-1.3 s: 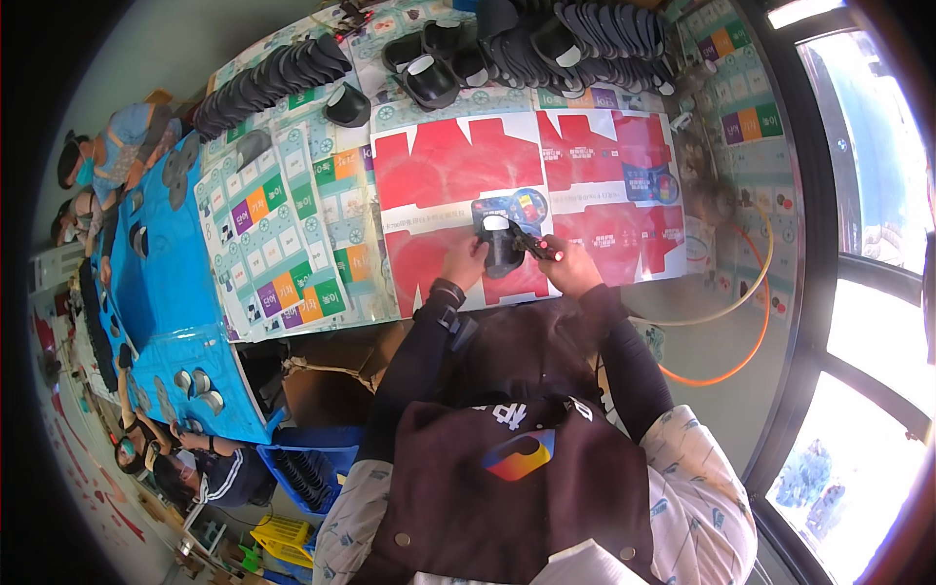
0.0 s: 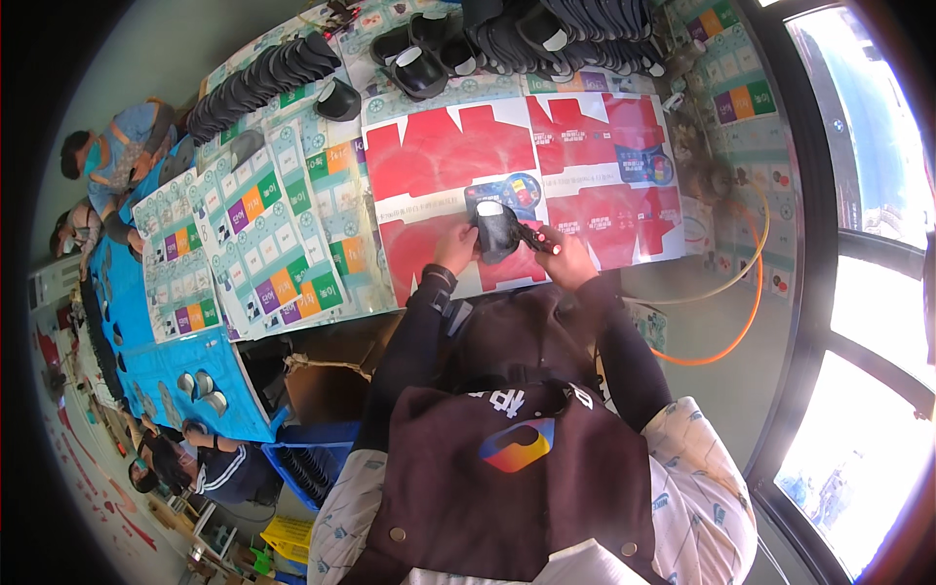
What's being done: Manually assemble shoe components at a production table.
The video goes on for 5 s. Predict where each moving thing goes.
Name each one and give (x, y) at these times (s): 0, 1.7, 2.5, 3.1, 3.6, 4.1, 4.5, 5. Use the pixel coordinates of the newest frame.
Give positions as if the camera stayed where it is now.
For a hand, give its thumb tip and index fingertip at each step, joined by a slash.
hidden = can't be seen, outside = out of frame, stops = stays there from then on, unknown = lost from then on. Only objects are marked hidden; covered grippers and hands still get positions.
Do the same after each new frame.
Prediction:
black spray gun with hoses: (537, 238) (517, 229) (511, 241) (554, 225) (562, 206) (575, 233) (580, 250) (569, 244)
black shoe toe piece with white patch: (496, 231) (488, 230) (487, 228) (489, 230) (302, 170) (296, 149) (282, 146) (282, 146)
left hand: (476, 225)/(477, 226) (444, 232)/(439, 230) (424, 231)/(426, 230) (476, 235)/(468, 238) (306, 197)/(304, 198) (302, 165)/(306, 159) (295, 163)/(303, 160) (347, 114)/(338, 128)
right hand: (540, 250)/(540, 241) (518, 235)/(516, 226) (519, 247)/(516, 240) (554, 243)/(549, 230) (570, 223)/(557, 211) (577, 248)/(571, 238) (583, 266)/(578, 251) (572, 259)/(570, 240)

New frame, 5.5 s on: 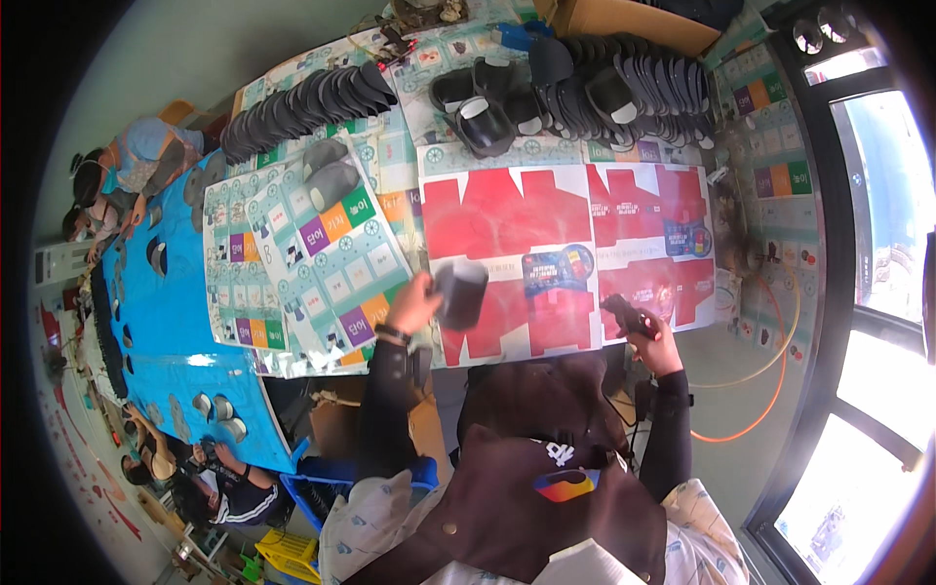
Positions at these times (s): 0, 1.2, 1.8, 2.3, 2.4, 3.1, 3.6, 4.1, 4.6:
black spray gun with hoses: (627, 316) (582, 317) (585, 310) (593, 311) (597, 321) (579, 342) (596, 320) (585, 322) (569, 304)
black shoe toe piece with white patch: (461, 294) (551, 313) (555, 313) (555, 315) (557, 314) (551, 314) (557, 316) (547, 310) (542, 312)
left hand: (439, 292)/(428, 284) (531, 305)/(522, 297) (535, 304)/(527, 298) (535, 302)/(527, 295) (536, 302)/(528, 295) (530, 301)/(522, 295) (544, 304)/(530, 295) (523, 301)/(513, 293) (502, 301)/(496, 293)
right hand: (632, 332)/(628, 316) (590, 323)/(589, 316) (589, 318)/(590, 311) (600, 321)/(601, 315) (604, 324)/(604, 319) (588, 349)/(586, 339) (603, 328)/(603, 321) (585, 332)/(581, 323) (571, 315)/(569, 305)

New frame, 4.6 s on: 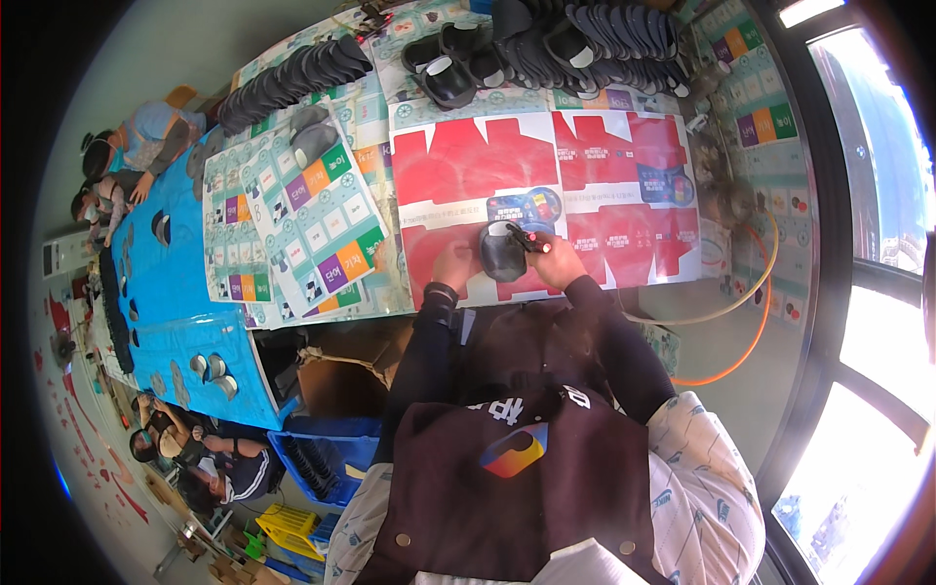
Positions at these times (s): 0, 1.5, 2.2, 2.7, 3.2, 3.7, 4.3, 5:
black spray gun with hoses: (526, 240) (562, 238) (577, 245) (588, 271) (606, 289) (557, 240) (487, 251) (485, 249)
black shoe toe piece with white patch: (502, 252) (509, 248) (332, 172) stops
black shoe toe piece with white patch: (448, 82) (448, 82) (448, 82) (454, 82) (463, 133) (464, 250) stops
left hand: (467, 247)/(462, 240) (492, 245)/(484, 247) (345, 184)/(340, 187) (448, 75)/(439, 56) (465, 112)/(473, 109) (463, 250)/(456, 229) (458, 254)/(445, 256) (418, 331)/(412, 332)
right hand: (529, 250)/(527, 242) (561, 253)/(562, 233) (579, 262)/(574, 247) (586, 287)/(588, 269) (601, 303)/(605, 286) (562, 255)/(560, 233) (493, 260)/(491, 247) (490, 254)/(490, 246)

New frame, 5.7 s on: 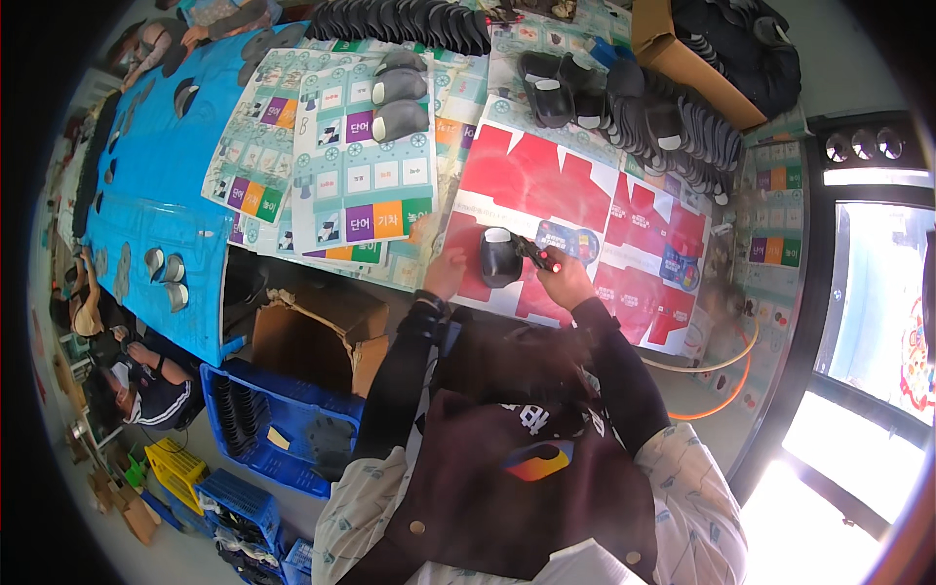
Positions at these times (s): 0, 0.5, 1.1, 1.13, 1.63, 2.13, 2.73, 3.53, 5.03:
black spray gun with hoses: (535, 254) (545, 272) (554, 261) (554, 262) (548, 279) (554, 267) (535, 266) (534, 262) (567, 267)
left hand: (464, 255)/(463, 247) (484, 259)/(486, 250) (493, 258)/(496, 249) (493, 257)/(495, 249) (488, 255)/(484, 247) (501, 257)/(489, 248) (488, 251)/(474, 242) (415, 255)/(414, 254) (498, 248)/(487, 248)
right hand: (546, 265)/(546, 258) (553, 275)/(553, 267) (555, 274)/(556, 271) (556, 272)/(558, 268) (550, 285)/(549, 278) (563, 274)/(559, 267) (540, 280)/(539, 267) (535, 270)/(535, 263) (563, 284)/(563, 272)

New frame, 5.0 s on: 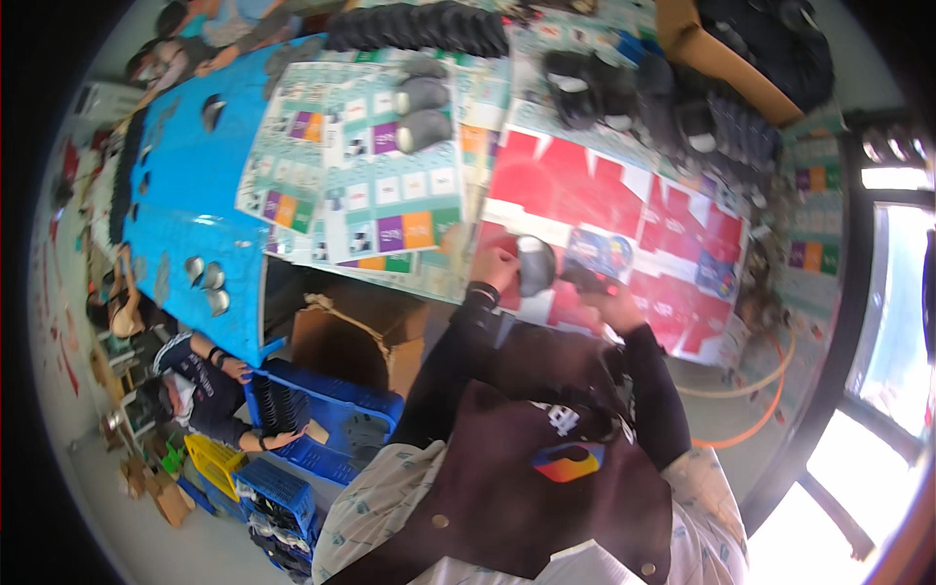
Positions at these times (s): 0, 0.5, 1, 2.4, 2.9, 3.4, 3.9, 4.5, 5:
black spray gun with hoses: (588, 278) (618, 274) (629, 290) (669, 368) (676, 330) (653, 319) (672, 326) (656, 311) (664, 309)
black shoe toe piece with white patch: (534, 265) (423, 185) (423, 167) stops
black shoe toe piece with white patch: (576, 102) (576, 102) (576, 102) (558, 95) (552, 194) (551, 298) (624, 299) (619, 299) (629, 300)
black shoe toe piece with white patch: hidden hidden hidden (549, 86) (535, 128) stops
left hand: (519, 259)/(509, 259) (414, 206)/(411, 206) (438, 198)/(440, 197) (546, 76)/(534, 78) (517, 186)/(505, 183) (521, 289)/(516, 280) (603, 291)/(596, 278) (597, 292)/(593, 285) (610, 289)/(606, 284)
right hand: (583, 296)/(584, 283) (620, 290)/(612, 280) (631, 308)/(623, 296) (661, 381)/(663, 366) (674, 346)/(673, 331) (651, 331)/(651, 317) (666, 339)/(670, 325) (662, 318)/(662, 314) (667, 318)/(668, 313)

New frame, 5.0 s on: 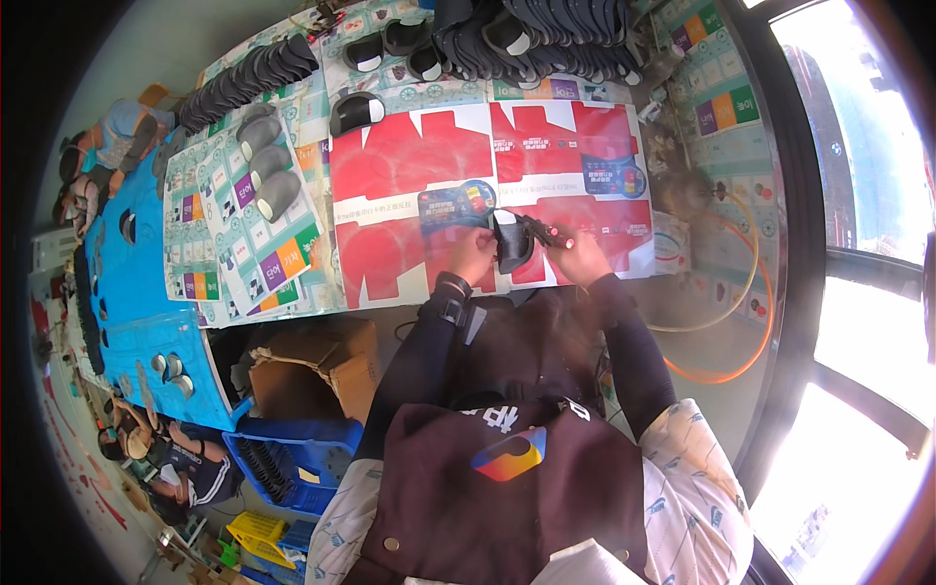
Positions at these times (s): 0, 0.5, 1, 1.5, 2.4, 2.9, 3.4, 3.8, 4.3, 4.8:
black spray gun with hoses: (546, 233) (557, 236) (549, 258) (549, 269) (538, 237) (525, 228) (523, 229) (522, 239) (521, 243) (537, 246)
left hand: (495, 236)/(492, 232) (498, 235)/(496, 231) (491, 231)/(489, 231) (497, 233)/(492, 229) (483, 231)/(472, 226) (416, 239)/(414, 239) (424, 232)/(423, 231) (428, 231)/(427, 228) (457, 231)/(458, 235) (476, 232)/(470, 233)
right hand: (552, 242)/(554, 236) (561, 243)/(563, 236) (556, 262)/(557, 251) (556, 276)/(554, 269) (542, 250)/(541, 243) (533, 240)/(530, 235) (529, 244)/(526, 234) (527, 246)/(523, 237) (528, 253)/(525, 242) (545, 248)/(539, 238)

